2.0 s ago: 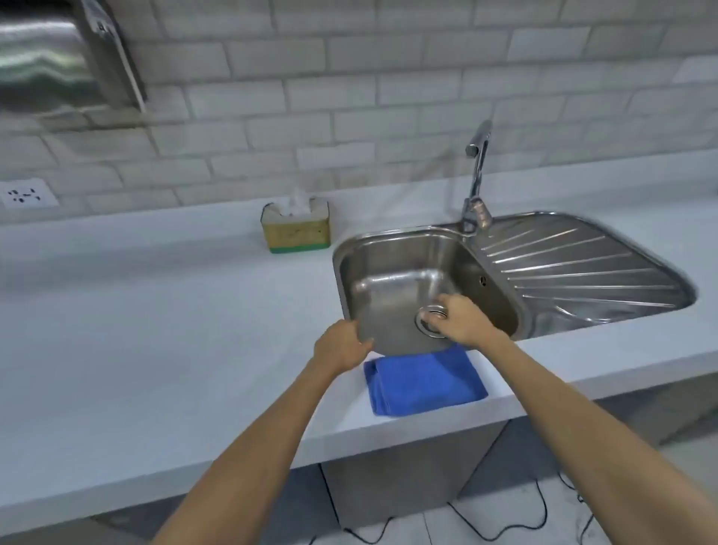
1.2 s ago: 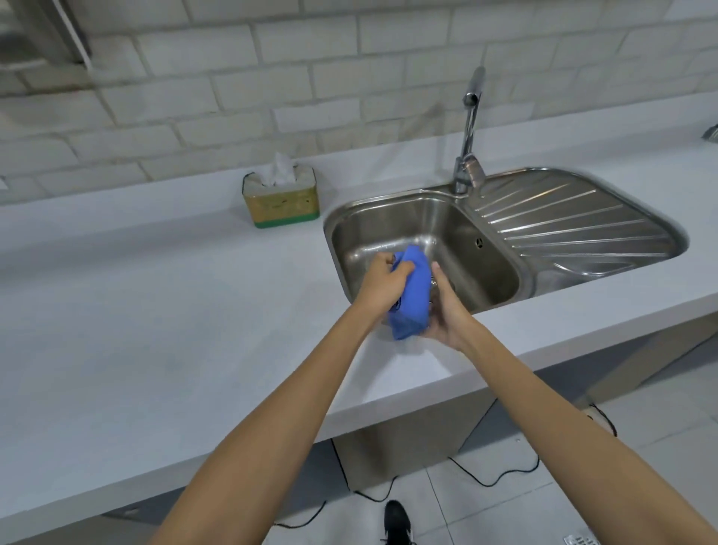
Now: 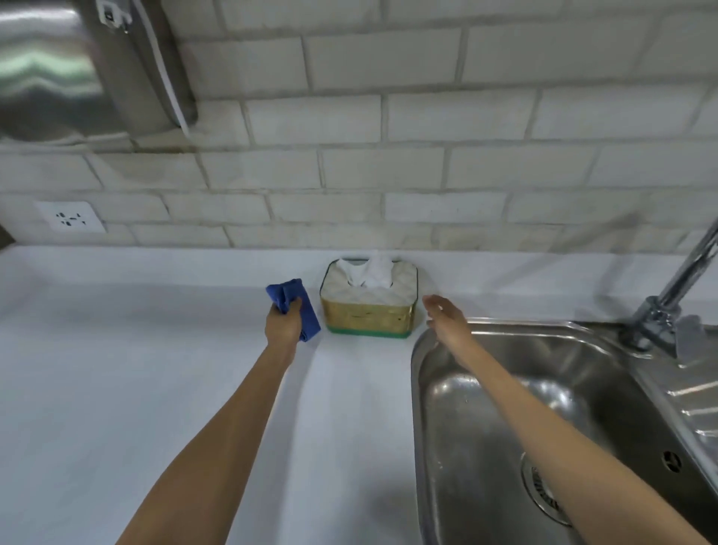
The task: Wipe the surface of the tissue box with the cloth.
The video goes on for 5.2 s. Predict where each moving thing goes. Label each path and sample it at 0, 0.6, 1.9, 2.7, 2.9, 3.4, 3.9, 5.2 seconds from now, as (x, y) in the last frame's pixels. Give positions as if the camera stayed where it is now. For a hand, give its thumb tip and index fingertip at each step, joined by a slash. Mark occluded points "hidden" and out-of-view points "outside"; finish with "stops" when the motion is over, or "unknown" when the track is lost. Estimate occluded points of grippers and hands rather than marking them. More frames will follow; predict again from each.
blue cloth: (295, 307) (306, 312) (218, 467) (280, 493) (282, 440) (287, 424) (286, 435) (319, 453)
yellow and green tissue box: (369, 298) (370, 310) (338, 481) (345, 470) (347, 461) (346, 451) (348, 445) (347, 441)
left hand: (296, 302)/(292, 305) (313, 305)/(310, 312) (247, 417)/(242, 457) (294, 485)/(283, 420) (285, 425)/(277, 374) (310, 425)/(308, 375) (326, 421)/(319, 377) (364, 455)/(363, 413)
right hand: (422, 295)/(426, 296) (414, 302)/(405, 317) outside/(412, 418) (388, 528)/(401, 416) (389, 523)/(398, 416) (388, 518)/(406, 408) (389, 512)/(412, 405) (387, 505)/(408, 399)

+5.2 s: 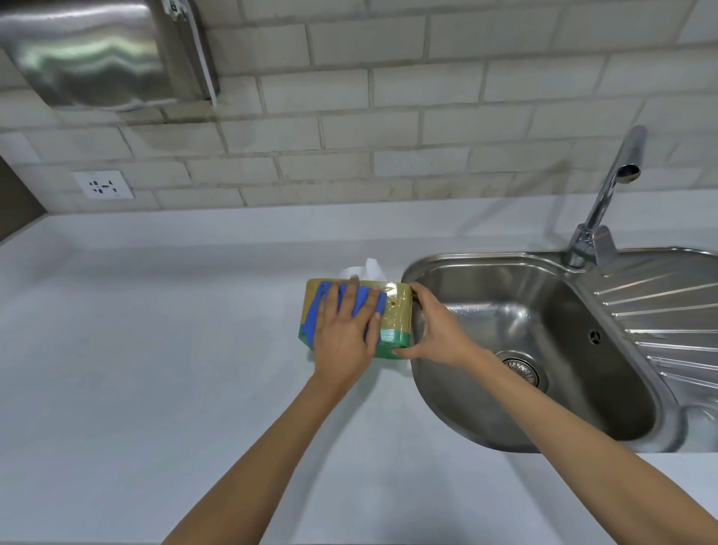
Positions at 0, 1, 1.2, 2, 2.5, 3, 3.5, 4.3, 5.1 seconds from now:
blue cloth: (342, 309) (344, 315) (371, 304) (325, 299) (338, 300) (380, 306) (312, 339) (308, 334) (326, 345)
left hand: (372, 316)/(369, 295) (368, 310)/(364, 292) (406, 313)/(404, 292) (332, 292)/(323, 272) (354, 294)/(346, 271) (398, 313)/(392, 286) (330, 311)/(314, 319) (330, 319)/(320, 314) (338, 321)/(315, 328)
right hand: (389, 352)/(400, 288) (390, 353)/(398, 293) (393, 352)/(400, 292) (387, 357)/(400, 294) (389, 358)/(404, 293) (388, 350)/(404, 294) (357, 378)/(349, 325) (341, 367)/(344, 339) (367, 251)/(364, 269)

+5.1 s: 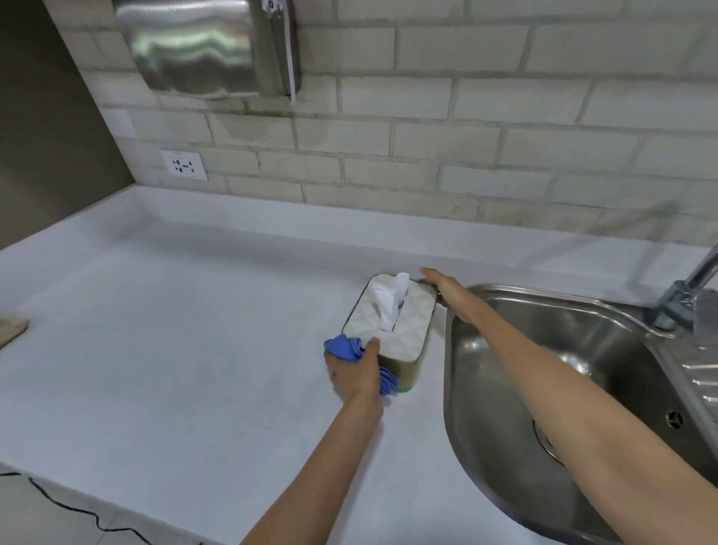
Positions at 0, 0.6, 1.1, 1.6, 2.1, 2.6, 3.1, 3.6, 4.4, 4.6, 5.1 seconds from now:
blue cloth: (357, 360) (340, 311) (323, 320) (332, 314) (361, 296) (359, 307) (366, 299) (379, 304) (395, 304) (387, 325) (385, 315)
yellow and green tissue box: (390, 328) (400, 331) (388, 345) (398, 333) (400, 329) (403, 328) (401, 327) (400, 327) (397, 325) stops
left hand: (374, 338)/(349, 340) (356, 300)/(347, 303) (348, 312)/(333, 313) (351, 287)/(345, 303) (367, 286)/(363, 265) (364, 306)/(368, 284) (383, 298)/(383, 276) (412, 309)/(412, 285) (429, 308)/(430, 284) (416, 345)/(418, 326) (415, 321)/(418, 298)
right hand: (417, 270)/(411, 287) (465, 320)/(454, 322) (429, 398)/(451, 312) (430, 382)/(449, 307) (427, 373)/(441, 303) (426, 372)/(441, 302) (428, 368)/(445, 311) (429, 368)/(446, 309) (426, 366)/(443, 309) stops

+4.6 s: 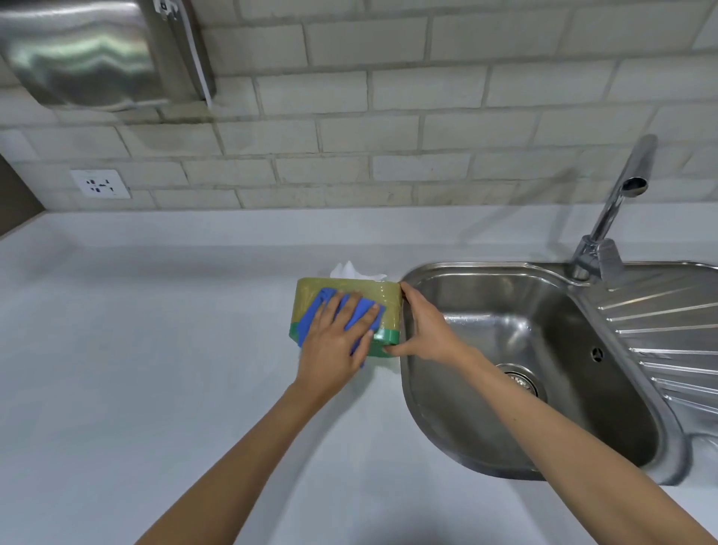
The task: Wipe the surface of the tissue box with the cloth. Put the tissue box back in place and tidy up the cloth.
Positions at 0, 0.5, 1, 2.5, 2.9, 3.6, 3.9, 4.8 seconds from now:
blue cloth: (337, 316) (334, 307) (315, 295) (309, 331) (319, 355) (280, 335) (341, 362) (363, 361)
yellow and green tissue box: (347, 315) (345, 314) (349, 314) (349, 305) (347, 312) (349, 313) (350, 307) (351, 296)
left hand: (367, 330)/(367, 312) (363, 308)/(363, 286) (327, 290)/(320, 268) (321, 284)/(321, 306) (319, 320)/(319, 330) (280, 313)/(278, 315) (334, 332)/(330, 334) (358, 343)/(371, 343)
right hand: (380, 349)/(387, 291) (375, 350)/(385, 294) (371, 352)/(387, 292) (341, 353)/(345, 293) (341, 366)/(336, 324) (386, 304)/(392, 283) (395, 269)/(404, 262) (352, 349)/(351, 353)

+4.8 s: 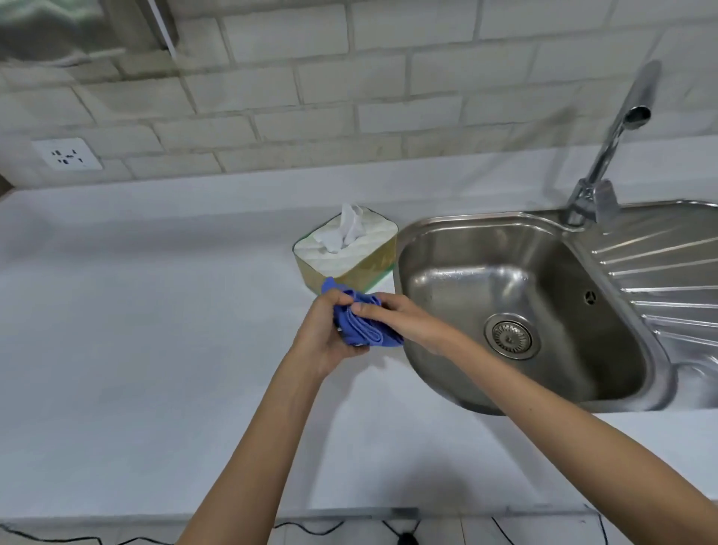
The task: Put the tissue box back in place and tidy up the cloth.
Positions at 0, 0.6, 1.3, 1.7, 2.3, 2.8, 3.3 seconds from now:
blue cloth: (361, 318) (441, 374) (512, 459) (515, 466) (515, 466) (515, 466) hidden
yellow and green tissue box: (347, 254) (347, 254) (347, 254) (347, 254) (347, 254) (348, 233) (351, 201)
left hand: (355, 301)/(368, 300) (407, 329)/(419, 328) (445, 438)/(440, 400) (434, 393)/(419, 372) (331, 282)/(326, 285) (311, 237)/(310, 245) (314, 191)/(316, 200)
right hand: (350, 307)/(349, 311) (484, 356)/(443, 356) (567, 466)/(576, 418) (535, 403)/(542, 371) (410, 262)/(429, 240) (376, 233)/(391, 216) (372, 210)/(389, 198)

